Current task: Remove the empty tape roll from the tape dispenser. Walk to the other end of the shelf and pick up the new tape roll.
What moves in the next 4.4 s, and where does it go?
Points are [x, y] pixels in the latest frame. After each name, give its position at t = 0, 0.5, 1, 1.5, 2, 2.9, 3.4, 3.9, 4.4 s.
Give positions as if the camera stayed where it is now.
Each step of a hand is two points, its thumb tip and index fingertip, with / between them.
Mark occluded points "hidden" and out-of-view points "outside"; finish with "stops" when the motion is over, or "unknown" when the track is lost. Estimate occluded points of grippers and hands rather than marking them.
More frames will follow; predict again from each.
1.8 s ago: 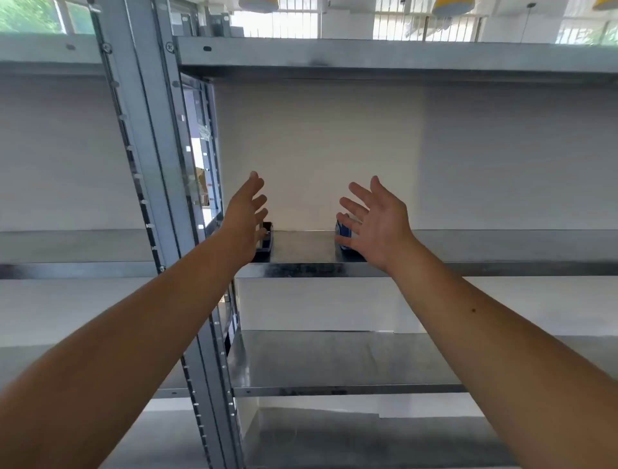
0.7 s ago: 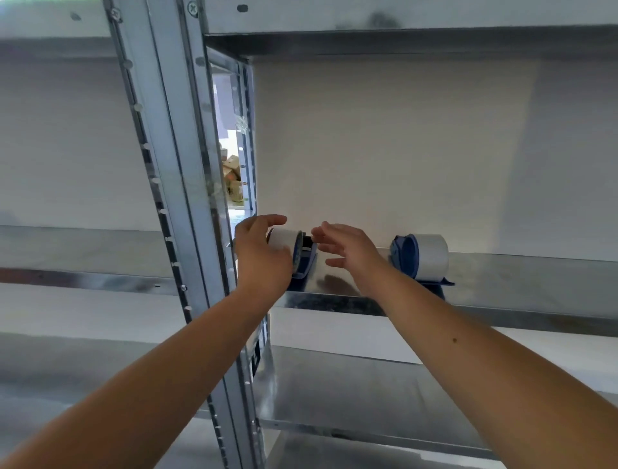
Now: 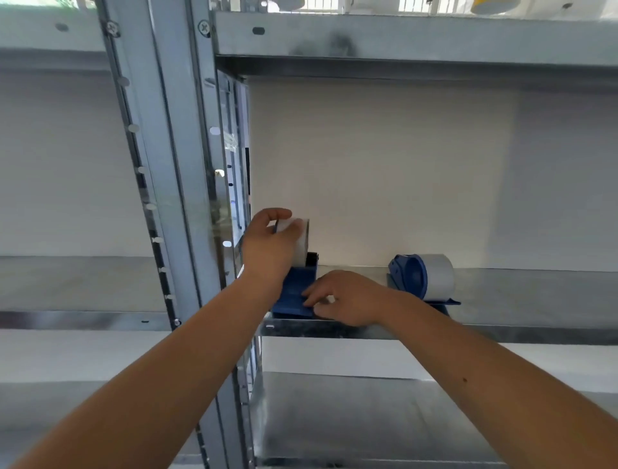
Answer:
blue tape dispenser: [295, 285] [302, 278] [303, 274] [301, 274] [301, 274] [306, 284] [306, 284] hidden hidden
empty white tape roll: [295, 242] [303, 234] [344, 242] [354, 286] [352, 283] [352, 283] [352, 283] hidden hidden
left hand: [298, 220]/[291, 212] [288, 209]/[299, 202] [288, 213]/[295, 205] [298, 218]/[300, 208] [303, 218]/[296, 202] [437, 237]/[433, 195] outside unknown
right hand: [315, 308]/[304, 304] [302, 237]/[309, 242] [346, 245]/[355, 253] [340, 276]/[351, 273] [343, 238]/[344, 232] [461, 231]/[474, 197] outside unknown

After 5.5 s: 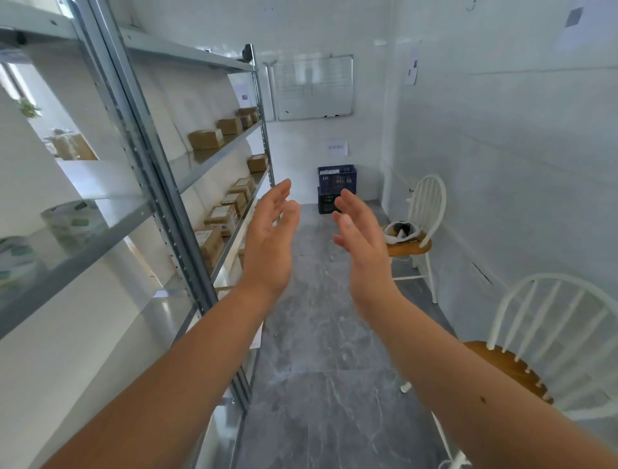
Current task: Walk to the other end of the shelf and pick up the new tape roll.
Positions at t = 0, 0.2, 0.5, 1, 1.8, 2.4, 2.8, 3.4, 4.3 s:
full clear tape roll with printed core: [14, 259] [14, 259] [14, 259] [14, 259] [14, 259] [11, 246] [13, 208] [41, 218] outside
left hand: [294, 200]/[290, 179] [310, 174]/[305, 162] [282, 154]/[273, 145] [137, 175]/[113, 166] [13, 203]/outside [21, 230]/[20, 247] outside/[6, 202] outside/[14, 210] outside
right hand: [339, 216]/[341, 189] [350, 181]/[349, 163] [318, 154]/[310, 144] [180, 170]/[167, 164] [79, 180]/[55, 176] [72, 178]/[52, 176] [56, 177]/[40, 191] [57, 169]/[35, 196] outside

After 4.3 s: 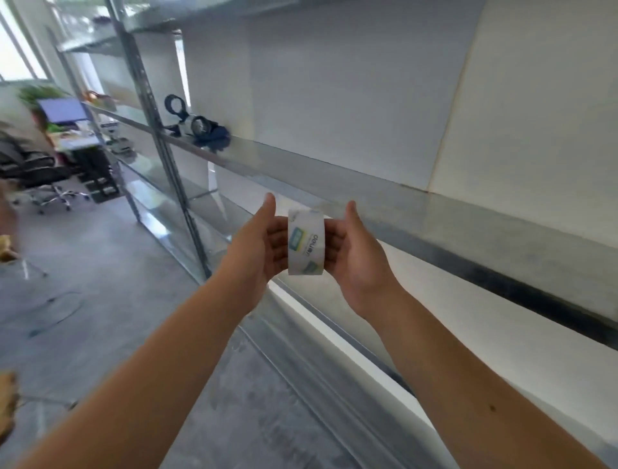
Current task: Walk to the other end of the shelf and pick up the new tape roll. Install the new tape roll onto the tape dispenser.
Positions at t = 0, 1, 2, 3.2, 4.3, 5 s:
full clear tape roll with printed core: [306, 243] [12, 225] [31, 167] [117, 112] [172, 105] [177, 105]
left hand: [267, 197]/[301, 227] outside outside/[19, 154] [104, 100]/[115, 106] [165, 95]/[174, 93] [168, 97]/[177, 93]
right hand: [351, 206]/[310, 226] [31, 183]/outside [40, 140]/[26, 158] [109, 101]/[107, 102] [175, 101]/[168, 104] [173, 100]/[175, 99]

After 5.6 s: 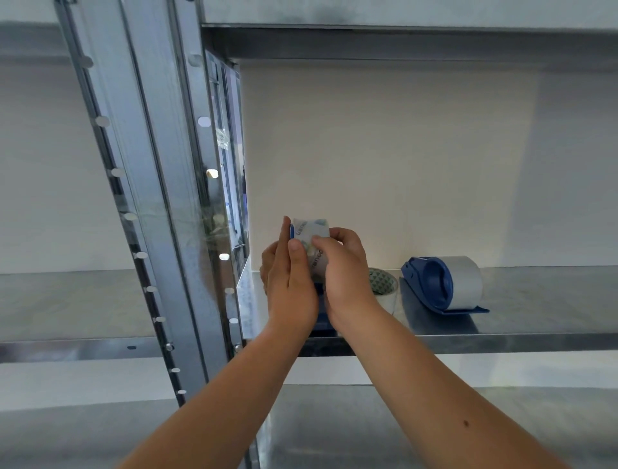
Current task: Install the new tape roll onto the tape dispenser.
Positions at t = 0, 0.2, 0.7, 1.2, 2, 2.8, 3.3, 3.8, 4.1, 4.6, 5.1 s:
blue tape dispenser: [319, 295] [314, 293] [301, 282] [298, 235] [294, 228] [315, 242] [312, 252] [320, 229] [318, 235] [319, 239] [302, 269]
full clear tape roll with printed core: [311, 244] [310, 246] [300, 240] [313, 244] [317, 250] [322, 237] [320, 237] [307, 187] [299, 187] [310, 197] [299, 252]
left hand: [290, 238]/[289, 213] [293, 239]/[297, 228] [315, 219]/[321, 226] [333, 261]/[334, 250] [347, 278]/[343, 255] [363, 257]/[347, 228] [363, 249]/[338, 232] [343, 186]/[327, 170] [341, 182]/[321, 166] [329, 188]/[332, 187] [304, 234]/[309, 239]
right hand: [313, 241]/[317, 235] [308, 242]/[316, 234] [303, 271]/[310, 250] [321, 226]/[313, 212] [323, 199]/[320, 207] [325, 166]/[321, 169] [331, 175]/[336, 176] [337, 210]/[326, 210] [336, 206]/[315, 214] [345, 225]/[320, 225] [314, 255]/[289, 260]

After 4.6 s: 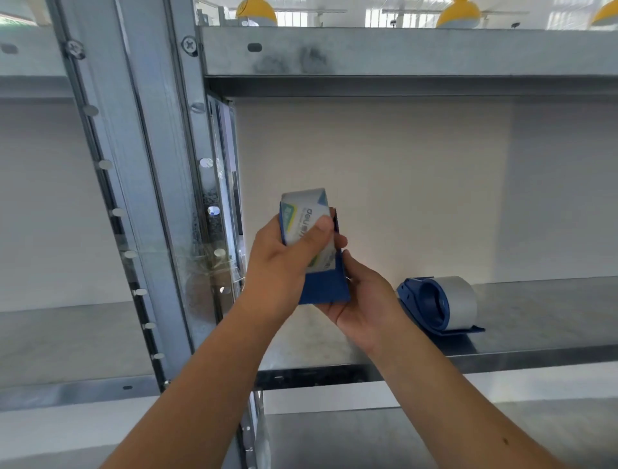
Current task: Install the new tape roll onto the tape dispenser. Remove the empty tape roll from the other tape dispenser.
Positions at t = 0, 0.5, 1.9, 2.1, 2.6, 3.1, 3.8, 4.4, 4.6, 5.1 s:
blue tape dispenser: [317, 266] [300, 295] [300, 322] stops
full clear tape roll with printed core: [308, 228] [298, 280] [295, 310] stops
blue tape dispenser: [428, 306] [428, 306] [428, 306] [428, 306] [428, 306] [461, 318] [456, 305] [452, 304] [450, 302] [457, 302]
empty white tape roll: [458, 302] [458, 302] [458, 302] [458, 302] [458, 302] [456, 299] [451, 260] [452, 267] [477, 271] [485, 297]
left hand: [328, 222]/[330, 220] [303, 263]/[308, 268] [292, 308]/[278, 294] [314, 339]/[289, 305] [452, 316]/[452, 300] [458, 288]/[448, 327] [440, 221]/[440, 252] [430, 232]/[435, 251] [431, 242]/[439, 257] [442, 239]/[438, 258]
right hand: [342, 252]/[317, 252] [313, 283]/[288, 288] [329, 325]/[328, 337] [344, 328]/[340, 338] [479, 293]/[479, 290] [473, 316]/[466, 285] [455, 335]/[461, 341] [460, 273]/[461, 275] [485, 271]/[481, 270] [498, 310]/[490, 290]

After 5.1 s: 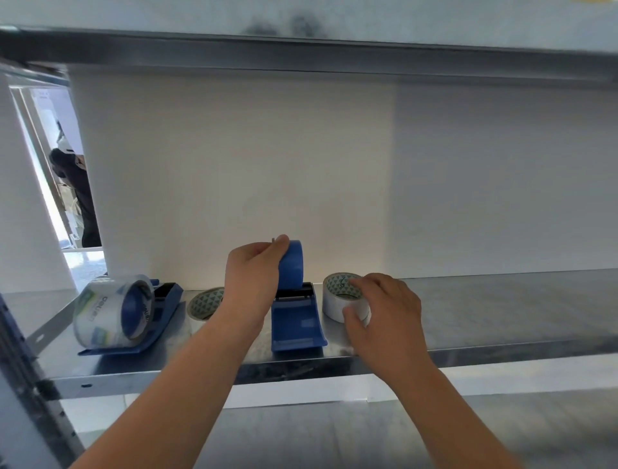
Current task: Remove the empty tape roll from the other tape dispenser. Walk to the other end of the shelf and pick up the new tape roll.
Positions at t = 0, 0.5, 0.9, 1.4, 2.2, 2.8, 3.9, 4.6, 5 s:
blue tape dispenser: [295, 302] [322, 293] [278, 286] [309, 312] [289, 295] [295, 297] hidden hidden hidden
left hand: [284, 232]/[281, 253] [344, 283]/[337, 271] [360, 285]/[357, 263] [284, 296]/[315, 262] [283, 285]/[300, 262] [450, 313]/[445, 264] unknown
right hand: [350, 310]/[353, 287] [388, 315]/[406, 291] [399, 329]/[417, 298] [352, 333]/[358, 314] [311, 331]/[312, 314] [474, 321]/[477, 298] unknown

